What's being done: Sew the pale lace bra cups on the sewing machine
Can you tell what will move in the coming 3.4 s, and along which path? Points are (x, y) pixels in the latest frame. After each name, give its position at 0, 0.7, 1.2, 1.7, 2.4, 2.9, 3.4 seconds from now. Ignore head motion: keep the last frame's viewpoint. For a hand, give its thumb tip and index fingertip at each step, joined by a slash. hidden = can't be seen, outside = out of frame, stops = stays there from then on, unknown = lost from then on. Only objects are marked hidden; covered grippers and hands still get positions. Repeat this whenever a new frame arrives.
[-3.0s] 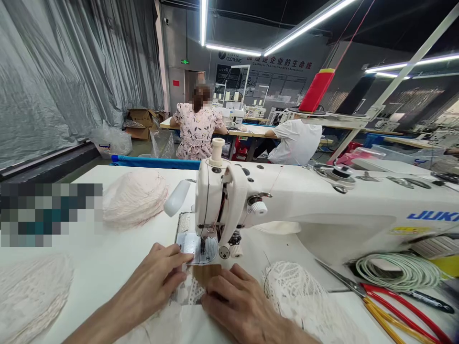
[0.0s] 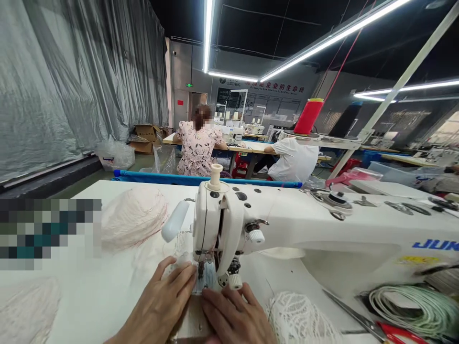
pale lace bra cup: (166, 256) (152, 314) outside outside outside outside outside
left hand: (190, 287)/(201, 278) outside unknown
right hand: outside/(204, 303) outside unknown

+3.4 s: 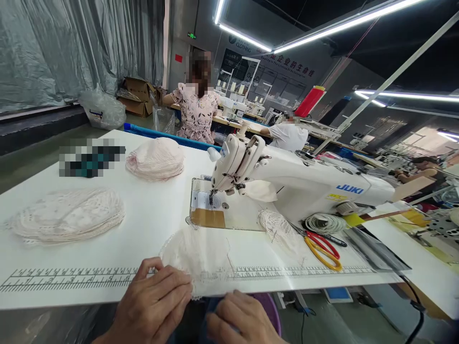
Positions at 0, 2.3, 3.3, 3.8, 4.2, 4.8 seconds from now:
pale lace bra cup: (197, 258) (210, 207) (210, 196) (211, 192) (209, 191) (199, 192)
left hand: (188, 287)/(198, 294) (213, 222)/(209, 226) (213, 206)/(216, 205) (213, 200)/(217, 207) (213, 204)/(215, 204) (191, 203)/(194, 217)

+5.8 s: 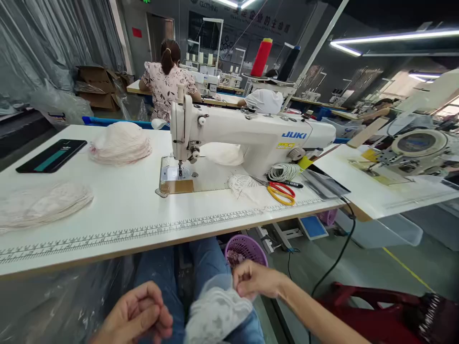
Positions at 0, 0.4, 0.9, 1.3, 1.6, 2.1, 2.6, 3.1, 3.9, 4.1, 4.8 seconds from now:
pale lace bra cup: (217, 312) (239, 308) (190, 305) (190, 304) (190, 310) (189, 315) (185, 313) (186, 308) (180, 306) (184, 302) (184, 304)
left hand: (168, 300)/(171, 301) (213, 297)/(217, 274) (176, 289)/(170, 278) unknown
right hand: (233, 299)/(235, 301) (248, 302)/(243, 304) (234, 305)/(212, 284) (230, 306)/(211, 290) (209, 307)/(203, 303) (197, 299)/(195, 300) (192, 311)/(192, 308) (193, 306)/(192, 304) (189, 307)/(190, 306) (190, 301)/(193, 307) (195, 303)/(198, 310)

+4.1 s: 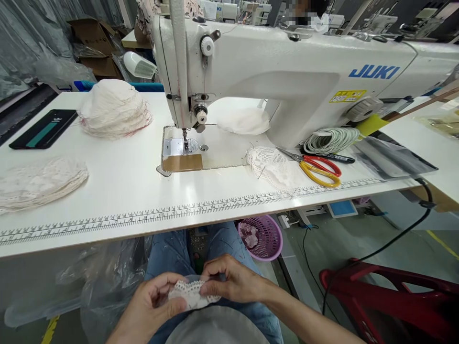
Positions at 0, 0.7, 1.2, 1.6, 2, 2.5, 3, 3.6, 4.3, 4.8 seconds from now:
pale lace bra cup: (192, 292) (192, 295) (194, 294) (194, 295) (191, 293) (187, 293) (198, 300) (193, 293) (194, 283) (143, 248)
left hand: (189, 293)/(186, 292) (196, 307)/(196, 296) (191, 288)/(193, 299) (191, 291)/(191, 301) (182, 281)/(177, 294) (181, 279)/(170, 296) (190, 286)/(188, 297) (200, 298)/(199, 296) (195, 281)/(195, 287) (161, 215)/(154, 228)
right hand: (198, 294)/(202, 296) (203, 301)/(207, 302) (202, 305)/(205, 300) (199, 314)/(202, 303) (207, 316)/(205, 307) (207, 313)/(204, 304) (206, 322)/(207, 313) (197, 301)/(204, 295) (194, 281)/(203, 285) (168, 231)/(186, 237)

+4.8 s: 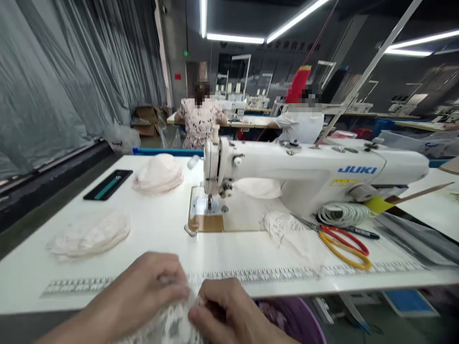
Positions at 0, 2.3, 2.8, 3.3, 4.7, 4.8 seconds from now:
pale lace bra cup: (172, 323) (183, 201) (204, 202) hidden hidden hidden
pale lace bra cup: (293, 236) (293, 236) (293, 236) (271, 243) (252, 211) (252, 211)
left hand: (192, 284)/(183, 298) (205, 212)/(212, 217) (207, 211)/(212, 215) unknown
right hand: (195, 304)/(211, 316) (213, 220)/(213, 218) (255, 208)/(254, 216) (270, 247)/(265, 229) (221, 206)/(221, 211) (221, 206)/(221, 211)

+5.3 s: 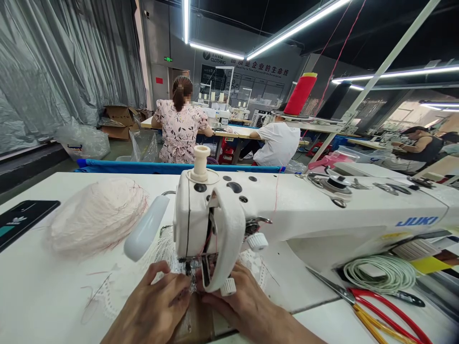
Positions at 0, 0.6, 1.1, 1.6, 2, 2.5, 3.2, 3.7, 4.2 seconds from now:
left hand: (181, 292)/(194, 297) (181, 287)/(193, 296) (180, 288)/(187, 308) (186, 291)/(188, 310) (190, 290)/(195, 299) (184, 291)/(189, 305) (186, 293)/(189, 303) (183, 288)/(192, 302) (180, 292)/(192, 305)
right hand: (203, 296)/(199, 291) (203, 299)/(202, 298) (203, 299)/(200, 286) (202, 300)/(201, 294) (201, 307)/(194, 291) (195, 324)/(194, 304) (206, 303)/(199, 294) (207, 297)/(201, 294) (201, 304)/(205, 293)

